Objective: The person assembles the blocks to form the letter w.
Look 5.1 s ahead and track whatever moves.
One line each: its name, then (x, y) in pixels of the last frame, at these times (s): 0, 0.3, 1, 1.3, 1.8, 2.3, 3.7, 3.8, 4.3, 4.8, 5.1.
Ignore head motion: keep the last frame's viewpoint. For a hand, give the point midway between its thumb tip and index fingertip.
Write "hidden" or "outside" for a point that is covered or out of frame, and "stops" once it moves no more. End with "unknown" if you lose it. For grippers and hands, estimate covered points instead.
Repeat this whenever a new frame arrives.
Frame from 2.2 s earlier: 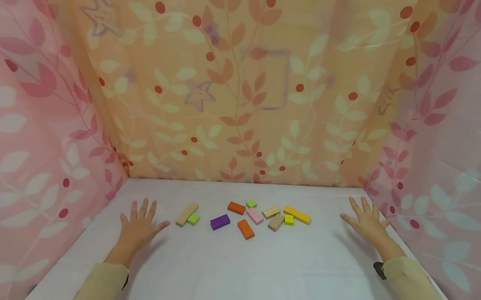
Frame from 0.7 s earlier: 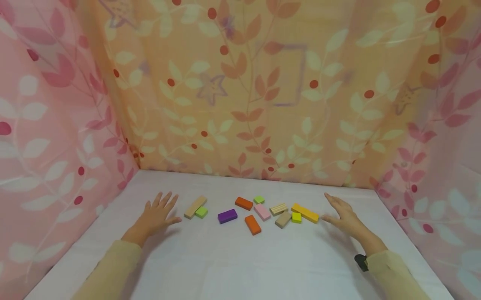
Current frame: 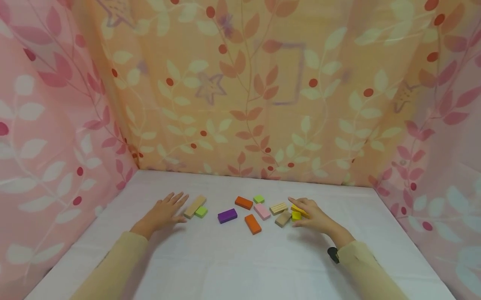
long plain wooden block: (195, 207) (195, 207) (195, 207) (195, 207) (196, 206) (192, 207) (185, 217) (185, 217) (185, 219) (190, 230) (200, 235)
orange rectangular block: (253, 224) (253, 224) (253, 224) (253, 224) (252, 224) (232, 217) (207, 222) (207, 222) (207, 222) (206, 216) (205, 215)
left hand: (185, 210) (186, 210) (190, 207) (193, 207) (194, 210) (190, 210) (178, 227) (178, 228) (180, 230) (185, 242) (197, 244)
right hand: (290, 212) (279, 215) (258, 220) (251, 224) (249, 227) (229, 221) (206, 221) (206, 221) (206, 221) (205, 214) (205, 213)

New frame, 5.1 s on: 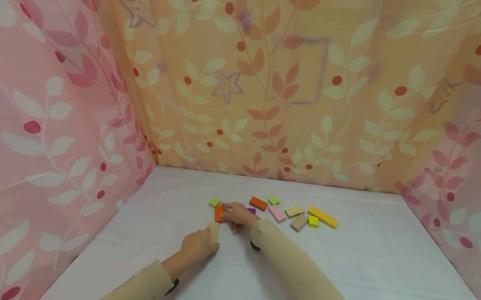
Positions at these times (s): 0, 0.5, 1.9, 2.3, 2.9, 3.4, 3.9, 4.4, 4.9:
small green square block: (215, 202) (215, 202) (215, 202) (215, 202) (219, 202) (220, 203) (230, 199) (236, 214) (238, 238)
left hand: (210, 243) (220, 241) (218, 229) (218, 226) stops
right hand: (219, 212) (219, 213) (224, 209) (218, 202) (222, 202) (222, 205) (232, 203) (239, 219) (240, 243)

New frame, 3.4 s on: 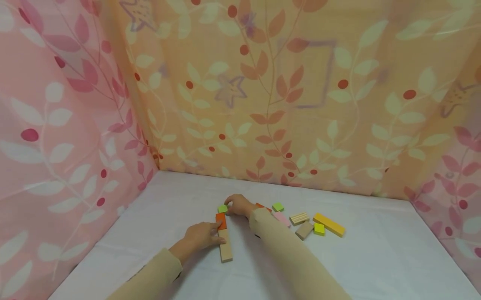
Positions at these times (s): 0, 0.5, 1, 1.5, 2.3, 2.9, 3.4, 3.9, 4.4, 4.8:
small green square block: (222, 208) (232, 205) (240, 221) (241, 246) (237, 263) stops
right hand: (224, 211) (235, 209) (242, 226) (244, 252) (239, 263) (238, 263) (245, 245) (258, 224) stops

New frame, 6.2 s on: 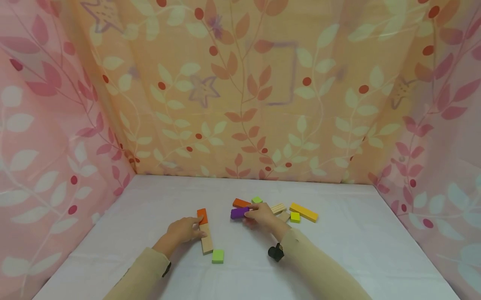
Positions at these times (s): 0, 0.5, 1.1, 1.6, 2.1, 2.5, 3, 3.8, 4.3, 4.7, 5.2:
purple rectangular block: (240, 212) (238, 220) (234, 234) (232, 239) (231, 241) stops
orange rectangular block: (241, 203) (241, 203) (241, 203) (241, 203) (241, 203) (241, 203) (241, 203) (241, 203) (242, 205) (244, 203) (240, 217)
right hand: (245, 213) (243, 216) (235, 228) (233, 234) (232, 236) (231, 237) (240, 218) (247, 207) (246, 210) (248, 203) (242, 212)

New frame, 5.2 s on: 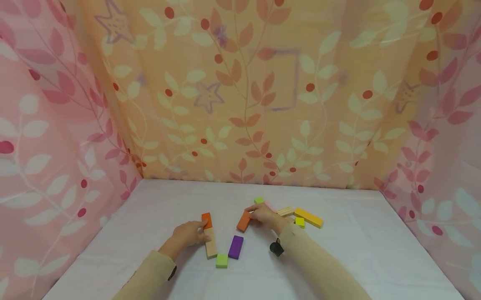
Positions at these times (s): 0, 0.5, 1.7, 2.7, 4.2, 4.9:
left hand: (206, 233) (206, 233) (206, 233) (241, 235) (241, 240) (240, 239)
right hand: (246, 216) (241, 222) (246, 218) (272, 199) (258, 202) (259, 202)

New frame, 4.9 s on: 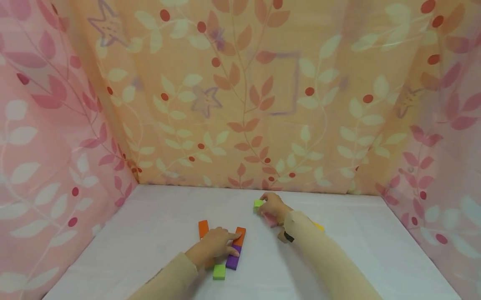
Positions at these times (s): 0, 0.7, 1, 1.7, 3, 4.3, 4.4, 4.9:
small green square block: (259, 204) (254, 215) (252, 220) (251, 224) stops
right hand: (258, 208) (254, 219) (252, 224) (250, 228) (264, 212) (271, 215) stops

